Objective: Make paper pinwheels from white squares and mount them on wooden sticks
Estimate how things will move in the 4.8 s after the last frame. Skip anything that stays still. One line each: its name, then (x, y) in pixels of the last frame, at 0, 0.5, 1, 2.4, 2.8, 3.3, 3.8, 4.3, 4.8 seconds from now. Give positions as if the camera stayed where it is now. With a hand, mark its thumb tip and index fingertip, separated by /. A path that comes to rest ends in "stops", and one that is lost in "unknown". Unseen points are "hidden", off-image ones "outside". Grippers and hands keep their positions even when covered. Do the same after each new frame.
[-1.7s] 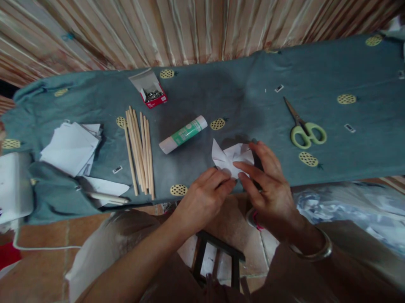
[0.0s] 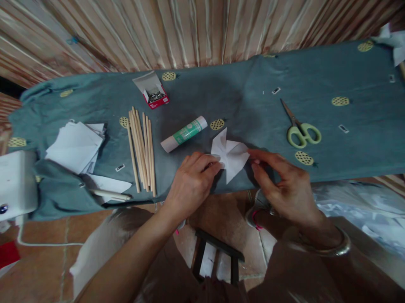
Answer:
white paper pinwheel: (227, 155) (228, 156) (229, 156) (224, 161) stops
left hand: (218, 172)/(224, 167) (218, 172)/(225, 167) (214, 173)/(221, 168) (222, 185)/(228, 174) (225, 190)/(230, 185) stops
right hand: (256, 166)/(246, 153) (251, 164)/(242, 155) (255, 163)/(243, 151) (234, 174)/(231, 175) (234, 174)/(230, 176) (232, 174)/(230, 172) (233, 176)/(227, 174) (234, 176)/(224, 172) (234, 176)/(224, 172)

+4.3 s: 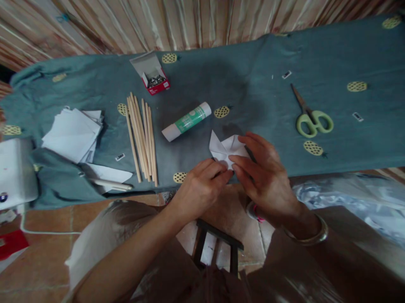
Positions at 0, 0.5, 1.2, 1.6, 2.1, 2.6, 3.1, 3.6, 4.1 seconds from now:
white paper pinwheel: (228, 151) (228, 151) (226, 150) (226, 155) (224, 154) (223, 154) (218, 154) (220, 154) (227, 149)
left hand: (229, 180)/(234, 176) (230, 179)/(234, 175) (226, 178)/(233, 174) (206, 161)/(213, 156) (205, 159)/(210, 146) (219, 154)/(213, 138) (224, 161)/(216, 140) (224, 158)/(216, 139) (229, 152)/(220, 131)
right hand: (239, 166)/(228, 162) (238, 166)/(228, 161) (235, 173)/(224, 161) (236, 171)/(224, 162) (231, 170)/(225, 163) (235, 165)/(222, 161) (225, 183)/(217, 161) (251, 165)/(242, 140) (240, 151)/(235, 141)

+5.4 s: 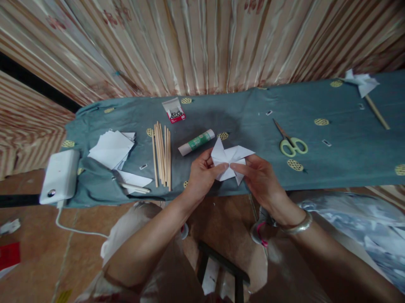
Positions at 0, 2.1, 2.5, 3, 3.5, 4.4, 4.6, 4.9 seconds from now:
white paper pinwheel: (230, 162) (147, 126) (149, 124) (154, 123) (158, 125) (210, 142) (210, 142) (212, 145)
left hand: (233, 165)/(226, 153) (147, 126)/(146, 125) (151, 126)/(149, 124) (157, 126)/(152, 124) (161, 127)/(156, 123) (210, 145)/(204, 138) stops
right hand: (230, 164)/(231, 157) (171, 110)/(171, 112) (170, 111)/(171, 112) (168, 113)/(172, 114) (208, 121)/(206, 123) (233, 159)/(231, 160) (238, 160)/(234, 161) (245, 152)/(242, 152)

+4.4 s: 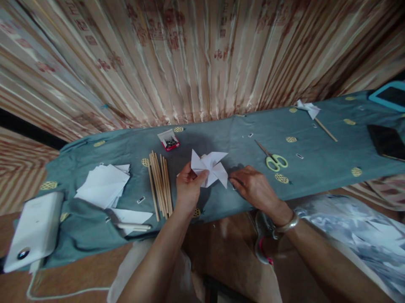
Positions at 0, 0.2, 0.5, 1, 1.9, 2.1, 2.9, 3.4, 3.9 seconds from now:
white paper pinwheel: (209, 168) (209, 169) (212, 171) (222, 173) (224, 176) (225, 176) (227, 178) stops
left hand: (211, 171)/(203, 165) (210, 172)/(202, 165) (212, 173)/(204, 164) (225, 177)/(216, 165) (232, 181)/(223, 170) (233, 181)/(224, 170) (234, 183)/(226, 172) stops
right hand: (231, 180)/(229, 181) (235, 181)/(231, 182) (241, 173)/(238, 174) (236, 183)/(233, 184) (231, 184)/(231, 184) stops

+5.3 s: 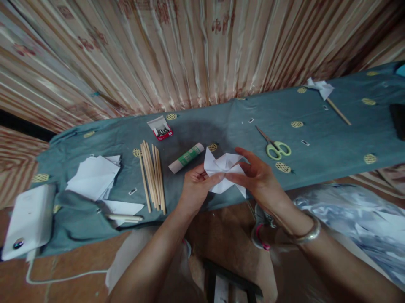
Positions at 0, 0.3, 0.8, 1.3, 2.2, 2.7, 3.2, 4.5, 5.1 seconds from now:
white paper pinwheel: (225, 173) (225, 172) (225, 173) (225, 172) (223, 171) (225, 174) (225, 174) (217, 177) (222, 168)
metal thumbtack: (225, 174) (225, 174) (226, 174) (226, 174) (223, 171) (225, 175) (225, 174) (218, 178) (224, 169)
left hand: (229, 175)/(222, 170) (229, 174)/(223, 170) (228, 175)/(223, 171) (229, 174)/(223, 171) (226, 174)/(220, 169) (230, 177)/(223, 175) (228, 174)/(222, 175) (225, 180)/(217, 176) (164, 159)/(165, 155)
right hand: (226, 174)/(233, 150) (226, 173)/(233, 150) (227, 174)/(232, 151) (228, 173)/(233, 152) (235, 163)/(238, 149) (226, 173)/(230, 156) (226, 174)/(230, 156) (220, 179)/(219, 166) (223, 167)/(224, 158)

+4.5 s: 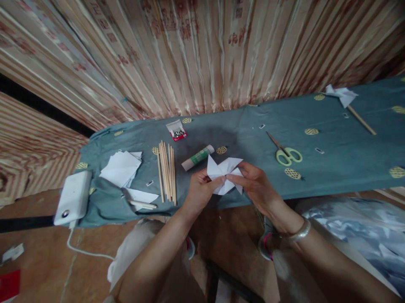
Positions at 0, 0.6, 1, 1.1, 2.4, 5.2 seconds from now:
white paper pinwheel: (225, 175) (230, 167) (229, 166) (229, 166) (226, 198) hidden
metal thumbtack: (225, 176) (231, 168) (231, 166) (230, 166) hidden hidden
wooden stick: hidden hidden hidden hidden (213, 192) (234, 204)
left hand: (231, 178)/(225, 175) (179, 156)/(179, 153) (175, 164)/(175, 159) (175, 164)/(174, 162) (222, 181)/(221, 182) (236, 204)/(234, 210)
right hand: (226, 176)/(227, 166) (230, 166)/(232, 159) (230, 165)/(233, 159) (229, 165)/(232, 158) (233, 203)/(231, 176) unknown

